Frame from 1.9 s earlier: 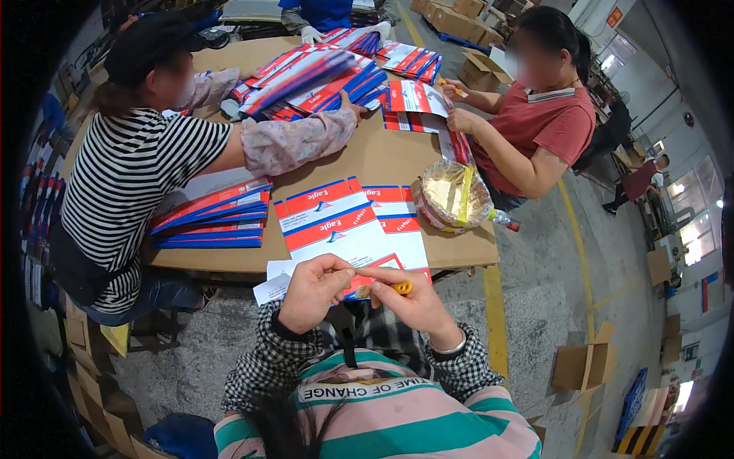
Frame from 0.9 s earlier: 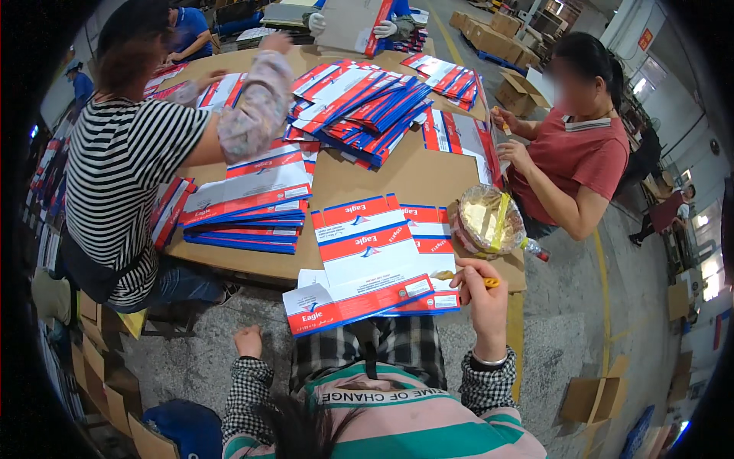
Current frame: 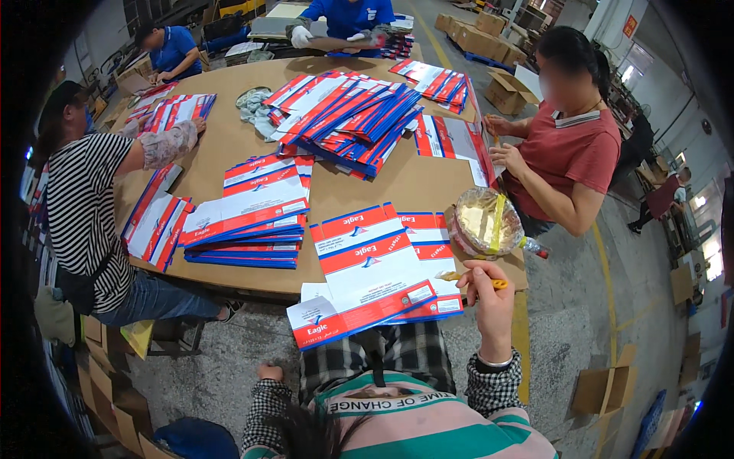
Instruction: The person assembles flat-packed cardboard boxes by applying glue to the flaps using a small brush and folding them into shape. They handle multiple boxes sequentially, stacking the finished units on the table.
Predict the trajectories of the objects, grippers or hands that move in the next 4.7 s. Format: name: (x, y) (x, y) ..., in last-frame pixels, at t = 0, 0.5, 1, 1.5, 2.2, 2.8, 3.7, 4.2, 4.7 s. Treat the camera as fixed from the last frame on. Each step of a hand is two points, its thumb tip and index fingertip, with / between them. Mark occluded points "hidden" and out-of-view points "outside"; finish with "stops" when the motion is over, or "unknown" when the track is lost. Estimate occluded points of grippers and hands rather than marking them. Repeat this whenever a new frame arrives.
small yellow glue brush: (473, 280) (487, 279) (506, 289) (391, 305) (407, 300) (401, 299) (446, 252) (469, 252) (470, 252)
red, white and blue flat Eagle box: (367, 273) (367, 273) (367, 273) (368, 275) (367, 284) (364, 283) (371, 279) (395, 278) (392, 254)
left hand: (273, 368)/(273, 368) (274, 353)/(281, 355) (271, 317)/(271, 317) (315, 303)/(303, 294) (299, 303)/(299, 322) (296, 303)/(300, 314) (317, 307)/(320, 318) (334, 298)/(331, 303) (417, 236)/(426, 225)
right hand: (478, 268)/(466, 264) (496, 268)/(484, 263) (505, 282)/(501, 264) (375, 328)/(372, 302) (390, 331)/(385, 299) (381, 335)/(381, 298) (403, 271)/(402, 264) (434, 249)/(433, 242) (425, 251)/(424, 243)

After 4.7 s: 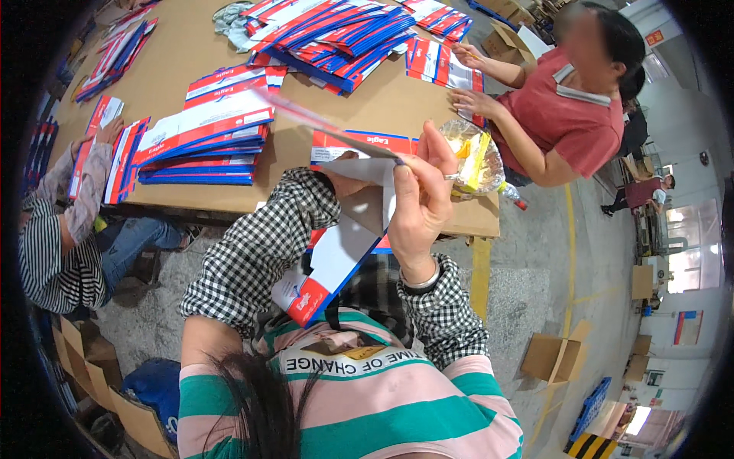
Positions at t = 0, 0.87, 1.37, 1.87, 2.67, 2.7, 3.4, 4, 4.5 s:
small yellow glue brush: (452, 177) (533, 221) (369, 204) (391, 166) (362, 179) (360, 179) (346, 181) (421, 177) (512, 211)
red, white and blue flat Eagle box: (356, 172) (314, 169) (329, 148) (379, 167) (381, 177) (381, 177) (388, 171) (377, 172) (305, 208)
left hand: (386, 156)/(398, 147) (324, 152)/(316, 136) (326, 165)/(317, 148) (326, 177)/(326, 148) (328, 179)/(332, 154) (327, 178)/(333, 153) (331, 180)/(333, 153) (330, 179)/(324, 148) (339, 173)/(333, 150)
right hand: (396, 168)/(396, 158) (585, 271)/(592, 224) (433, 173)/(374, 154) (425, 142)/(391, 146) (372, 169)/(363, 170) (370, 169)/(360, 171) (350, 176)/(345, 179) (460, 154)/(440, 161) (567, 204)/(541, 203)

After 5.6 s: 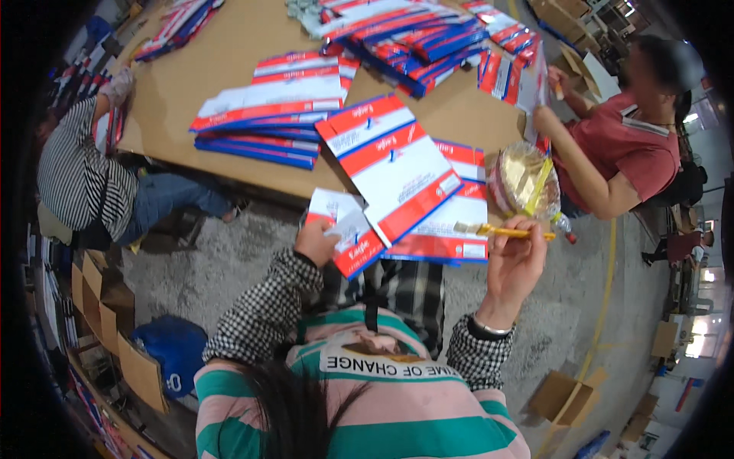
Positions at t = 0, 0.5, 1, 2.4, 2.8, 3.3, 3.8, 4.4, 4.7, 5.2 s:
small yellow glue brush: (505, 232) (507, 226) (472, 228) (420, 233) (382, 270) (359, 279) (354, 278) (355, 278) (405, 238) (513, 245)
red, white and blue flat Eagle box: (384, 178) (383, 183) (393, 195) (418, 237) (426, 232) (422, 242) (421, 237) (422, 239) (421, 229) (410, 212)
left hand: (337, 235)/(332, 231) (318, 214)/(327, 229) (316, 222)/(324, 248) (328, 303)/(356, 307) (331, 294)/(344, 299) (332, 295)/(339, 300) (341, 298)/(341, 298) (341, 298)/(344, 298) (329, 292)/(342, 295) (330, 269)/(347, 269)
right hand: (542, 228)/(524, 228) (543, 222)/(525, 221) (512, 216)/(491, 220) (458, 220)/(432, 185) (392, 257)/(383, 238) (360, 270)/(357, 255) (351, 270)/(348, 258) (352, 266)/(348, 255) (432, 218)/(421, 186) (532, 264)/(516, 242)

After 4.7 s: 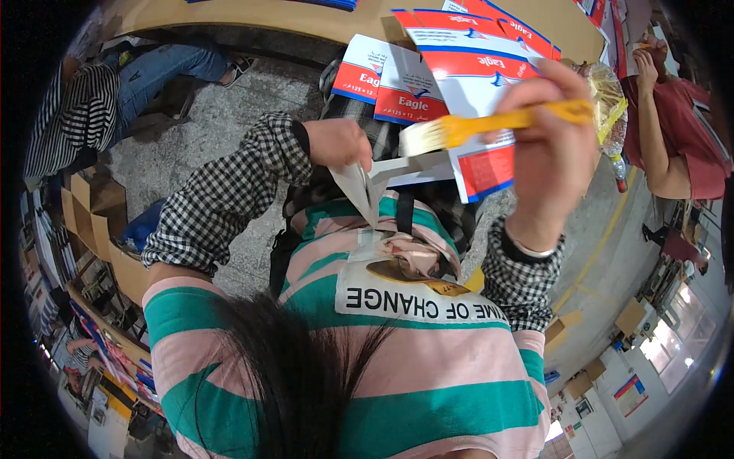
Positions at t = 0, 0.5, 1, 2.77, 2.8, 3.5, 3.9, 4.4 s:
small yellow glue brush: (495, 123) (611, 187) (656, 217) (612, 100) (618, 103) (558, 167) (547, 160) (544, 160)
red, white and blue flat Eagle box: (476, 109) (468, 85) (476, 27) (467, 24) (469, 21) (484, 24) stops
left hand: (345, 164)/(360, 170) (350, 136)/(372, 138) (385, 101)/(384, 63) (407, 96)/(419, 89) (411, 97)/(424, 90) (429, 92)/(428, 66) unknown
right hand: (545, 110)/(538, 61) (621, 220)/(615, 185) (667, 286)/(680, 238) (624, 97)/(618, 98) (629, 100)/(622, 100) (576, 173)/(568, 166) (558, 163)/(552, 157) (553, 163)/(548, 160)

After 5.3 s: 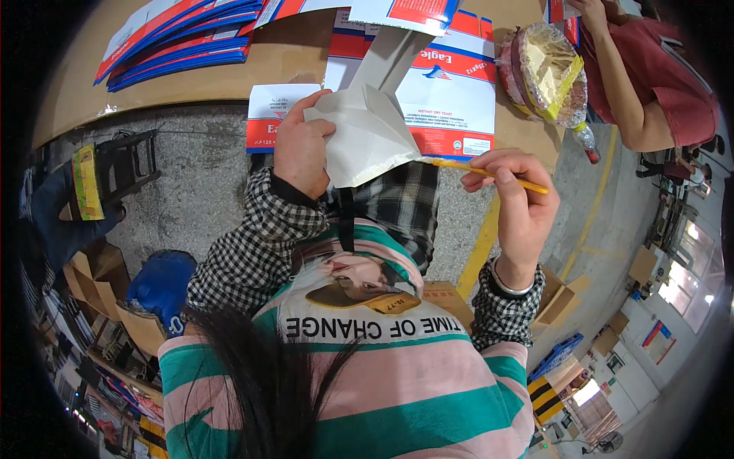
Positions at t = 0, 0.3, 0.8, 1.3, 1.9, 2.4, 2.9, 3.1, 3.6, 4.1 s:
small yellow glue brush: (484, 172) (460, 174) (454, 179) (492, 30) outside (489, 56) (444, 72) (449, 75) (440, 78) (447, 83)
red, white and blue flat Eagle box: (381, 30) (384, 30) (388, 30) (383, 20) (365, 25) (373, 62) (356, 68) (353, 70) (360, 66) (358, 72)
left hand: (333, 126)/(333, 91) (334, 127)/(333, 91) (334, 126)/(335, 93) (325, 128)/(331, 102) (192, 77)/(211, 83) (381, 180)/(337, 114) (326, 183)/(314, 115) (311, 192)/(300, 118) (307, 186)/(314, 128) (301, 194)/(296, 130)
right hand: (496, 169)/(487, 166) (470, 173)/(459, 170) (460, 181)/(454, 177) (441, 65)/(453, 28) (415, 40)/outside (454, 93)/(457, 46) (411, 124)/(419, 73) (407, 125)/(418, 73) (397, 125)/(413, 79) (394, 128)/(418, 80)

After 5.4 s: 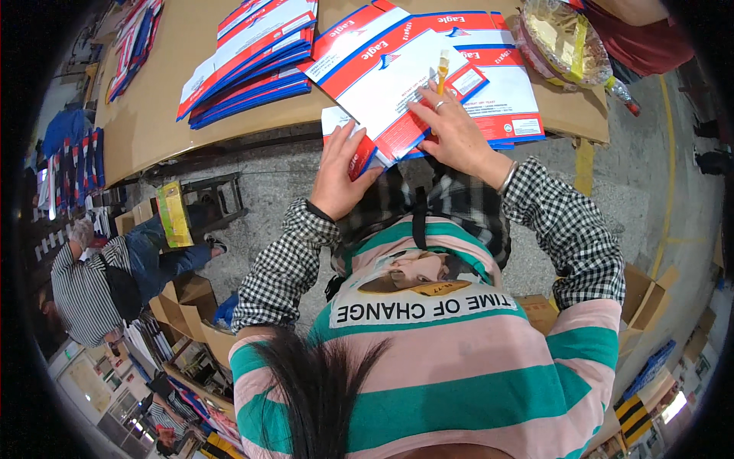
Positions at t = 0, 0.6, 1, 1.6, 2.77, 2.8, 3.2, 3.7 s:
small yellow glue brush: (440, 87) (411, 81) (409, 90) (419, 106) (624, 60) (624, 58) (594, 14) (573, 12)
red, white and blue flat Eagle box: (387, 85) (379, 94) (378, 99) (381, 99) (154, 39) (141, 38) (258, 39) (260, 43)
left hand: (374, 172)/(365, 130) (352, 185)/(337, 141) (359, 187)/(350, 150) (377, 177)/(366, 149) (105, 129)/(103, 115) (95, 128)/(93, 115) (208, 95)/(215, 86) (212, 86)/(216, 77)
right hand: (424, 140)/(413, 103) (401, 146)/(397, 133) (403, 150)/(397, 138) (410, 152)/(409, 145) (614, 44)/(601, 20) (616, 43)/(602, 19) (569, 18)/(554, 6) (548, 20)/(536, 10)

